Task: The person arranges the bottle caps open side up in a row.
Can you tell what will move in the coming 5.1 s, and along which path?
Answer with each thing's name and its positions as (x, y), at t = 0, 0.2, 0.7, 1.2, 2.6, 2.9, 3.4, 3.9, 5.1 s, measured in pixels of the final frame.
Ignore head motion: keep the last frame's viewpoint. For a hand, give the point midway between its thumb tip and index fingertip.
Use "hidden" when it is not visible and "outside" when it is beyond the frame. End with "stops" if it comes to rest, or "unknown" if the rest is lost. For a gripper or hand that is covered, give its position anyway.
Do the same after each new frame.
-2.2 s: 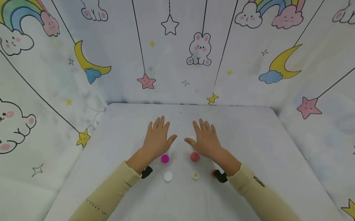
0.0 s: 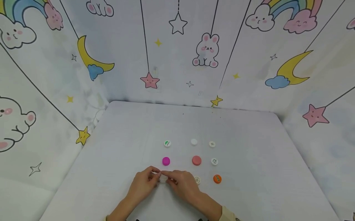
left hand: (161, 175) (161, 177) (159, 183) (161, 181) (196, 181) (197, 182) (199, 178) (197, 175) (198, 185)
right hand: (165, 177) (165, 176) (164, 182) (171, 180) (201, 182) (199, 182) (201, 178) (199, 179) (198, 186)

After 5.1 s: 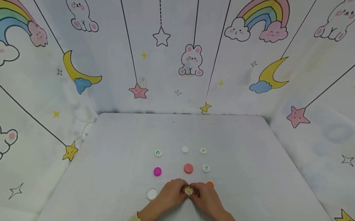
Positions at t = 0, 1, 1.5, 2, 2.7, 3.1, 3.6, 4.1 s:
left hand: (189, 193) (197, 184) (207, 186) (208, 187) (210, 181) (211, 180) (209, 177) (209, 186)
right hand: (189, 193) (206, 181) (211, 188) (211, 187) (212, 183) (213, 180) (212, 180) (212, 187)

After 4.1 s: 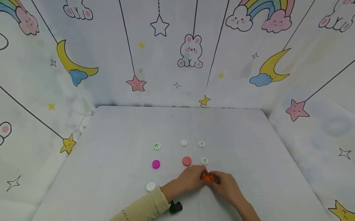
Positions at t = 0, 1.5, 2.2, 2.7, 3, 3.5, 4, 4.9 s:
white bottle cap with dark print: (205, 161) (204, 159) (205, 160) (207, 156) (208, 154) (207, 152) (207, 154) (206, 161)
left hand: (208, 180) (205, 160) (205, 160) (208, 157) (208, 154) (206, 150) (207, 155) (206, 162)
right hand: (210, 180) (210, 161) (207, 162) (210, 158) (210, 155) (210, 153) (210, 156) (208, 162)

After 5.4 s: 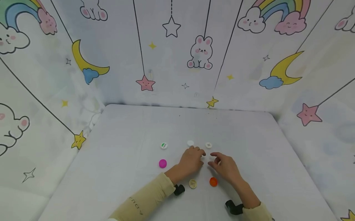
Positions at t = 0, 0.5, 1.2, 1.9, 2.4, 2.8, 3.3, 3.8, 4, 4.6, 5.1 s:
left hand: (205, 160) (196, 159) (192, 163) (192, 159) (192, 157) (192, 154) (192, 152) (192, 156) (191, 158) (190, 163) (186, 158)
right hand: (211, 161) (198, 160) (196, 163) (195, 160) (195, 158) (195, 154) (193, 156) (194, 156) (194, 159) (192, 164) (193, 160)

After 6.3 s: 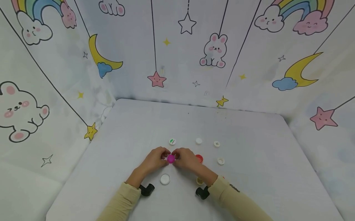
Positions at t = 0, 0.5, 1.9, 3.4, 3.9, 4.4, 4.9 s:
magenta bottle cap: (171, 158) (171, 158) (172, 150) (170, 159) stops
left hand: (170, 159) (171, 159) (171, 152) (168, 157) (170, 143) (172, 143) (173, 141)
right hand: (174, 160) (174, 159) (172, 151) (173, 157) (178, 143) stops

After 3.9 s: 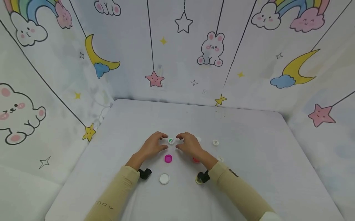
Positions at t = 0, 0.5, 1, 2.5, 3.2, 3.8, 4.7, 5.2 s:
white bottle cap with green logo: (171, 141) (171, 141) (172, 140) (173, 131) (173, 133) (173, 135) (170, 144) hidden
left hand: (169, 142) (170, 143) (172, 141) (173, 131) (173, 135) (172, 137) (169, 146) (177, 140)
right hand: (177, 143) (175, 142) (175, 141) (176, 131) (175, 135) (174, 137) (173, 145) (185, 137)

